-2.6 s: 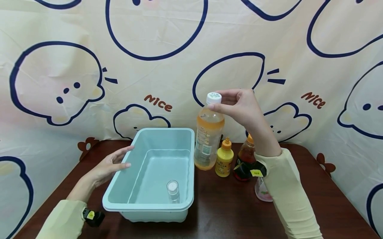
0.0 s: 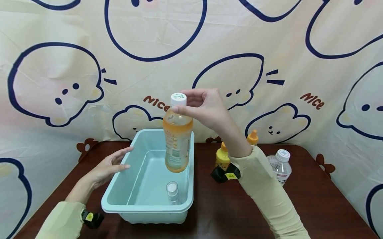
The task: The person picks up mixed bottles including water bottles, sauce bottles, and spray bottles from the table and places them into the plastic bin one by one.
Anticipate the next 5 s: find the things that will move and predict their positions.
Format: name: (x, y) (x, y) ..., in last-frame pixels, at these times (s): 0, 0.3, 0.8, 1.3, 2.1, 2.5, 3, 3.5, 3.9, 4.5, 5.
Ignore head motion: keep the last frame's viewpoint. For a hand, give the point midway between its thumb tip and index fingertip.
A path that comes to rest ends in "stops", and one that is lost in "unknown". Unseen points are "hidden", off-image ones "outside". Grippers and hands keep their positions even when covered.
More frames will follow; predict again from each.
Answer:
clear bottle with orange label and white cap: (178, 136) (174, 138) (166, 140) (162, 145) (154, 155) (152, 160) (148, 167) (146, 171) (147, 173) (147, 177) (147, 181)
right hand: (172, 102) (167, 104) (160, 107) (155, 112) (146, 125) (142, 130) (137, 138) (134, 142) (135, 145) (134, 152) (133, 158)

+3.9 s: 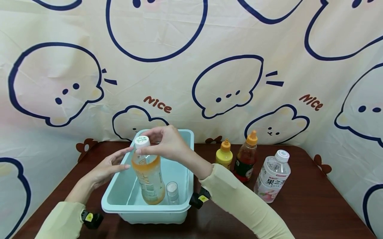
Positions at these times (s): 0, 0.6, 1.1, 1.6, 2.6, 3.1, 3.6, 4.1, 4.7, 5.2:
clear bottle with orange label and white cap: (148, 173) (148, 177) (147, 181) (146, 182) stops
right hand: (136, 145) (135, 152) (134, 158) (133, 160) (135, 165) (135, 161) (142, 153) (154, 143) (169, 135) (182, 131)

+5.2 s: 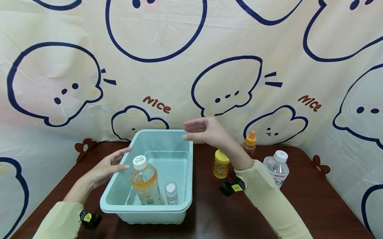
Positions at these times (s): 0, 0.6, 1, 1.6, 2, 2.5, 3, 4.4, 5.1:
right hand: (181, 131) (199, 124) (209, 123) (217, 127) (219, 131) (220, 134) (222, 136) (220, 143) (220, 144)

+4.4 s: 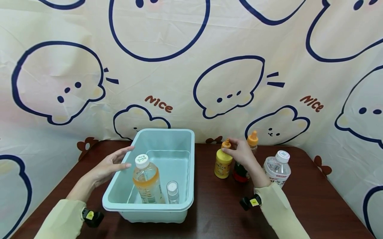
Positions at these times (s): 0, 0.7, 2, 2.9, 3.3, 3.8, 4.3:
yellow squeeze bottle with orange nozzle: (224, 161) (223, 161) (222, 162) (223, 158) (222, 156) (223, 154) (223, 151)
right hand: (221, 143) (222, 144) (221, 144) (221, 138) (221, 136) (222, 134) (221, 130)

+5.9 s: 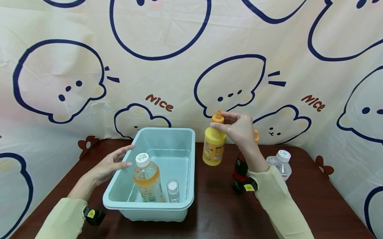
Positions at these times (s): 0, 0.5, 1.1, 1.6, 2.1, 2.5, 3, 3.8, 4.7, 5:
yellow squeeze bottle with orange nozzle: (214, 141) (210, 137) (204, 135) (198, 135) (192, 135) (188, 136) (184, 137) (179, 143) (178, 149) (179, 152)
right hand: (212, 118) (207, 114) (201, 110) (195, 110) (188, 110) (185, 112) (180, 114) (174, 121) (174, 128) (174, 131)

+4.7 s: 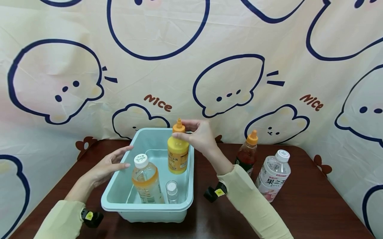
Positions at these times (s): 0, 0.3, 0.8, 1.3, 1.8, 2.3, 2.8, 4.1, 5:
yellow squeeze bottle with orange nozzle: (178, 149) (178, 152) (178, 156) (178, 161) (178, 163) (177, 166) (176, 170) (174, 173) (173, 175)
right hand: (173, 128) (173, 131) (172, 135) (171, 141) (170, 144) (167, 147) (166, 151) (164, 157) (163, 160)

